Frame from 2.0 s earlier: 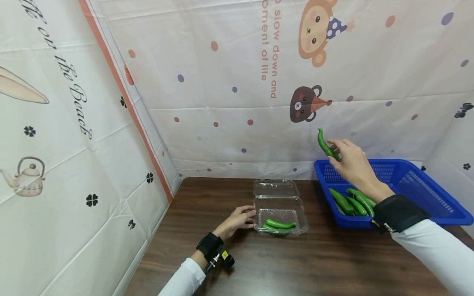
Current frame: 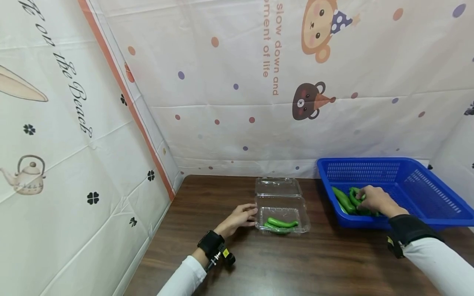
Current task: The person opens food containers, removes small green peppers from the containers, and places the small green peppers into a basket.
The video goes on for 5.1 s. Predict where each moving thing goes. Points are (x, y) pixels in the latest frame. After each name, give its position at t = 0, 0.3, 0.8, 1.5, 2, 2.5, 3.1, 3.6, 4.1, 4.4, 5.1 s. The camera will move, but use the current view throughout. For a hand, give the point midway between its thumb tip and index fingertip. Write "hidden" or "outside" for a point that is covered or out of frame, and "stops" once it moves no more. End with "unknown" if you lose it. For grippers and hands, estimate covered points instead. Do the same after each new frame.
thick small green pepper: (282, 224) (282, 224) (282, 224) (282, 224) (282, 224) (280, 223) (281, 222) (283, 203) (294, 173) (309, 154) (353, 149)
right hand: (363, 205) (363, 206) (357, 186) (307, 177) (281, 208) (276, 226) (277, 223) (281, 203) (293, 171) (309, 152) (356, 146)

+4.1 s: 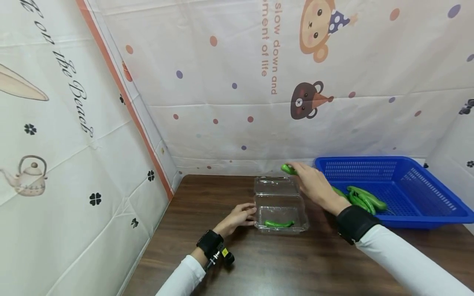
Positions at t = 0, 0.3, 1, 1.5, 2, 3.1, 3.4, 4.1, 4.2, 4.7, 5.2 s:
thick small green pepper: (293, 172) (308, 153) (351, 148) (356, 171) (352, 194) (357, 203) stops
right hand: (292, 170) (308, 151) (354, 145) (359, 171) (356, 193) (343, 173) (323, 169) (284, 204) (282, 211) (282, 225) (278, 228)

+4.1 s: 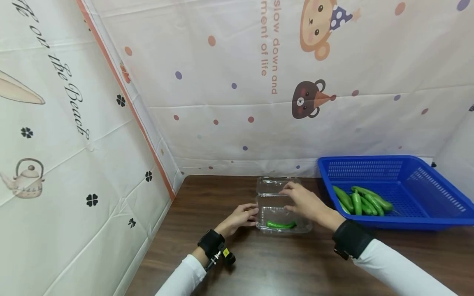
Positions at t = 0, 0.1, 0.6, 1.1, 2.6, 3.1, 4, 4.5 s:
slender small green pepper: (281, 226) (281, 226) (281, 226) (276, 226) (279, 207) (299, 176) (354, 170) (366, 185)
right hand: (284, 204) (281, 210) (281, 225) (278, 228) (281, 209) (302, 177) (358, 172) (373, 187)

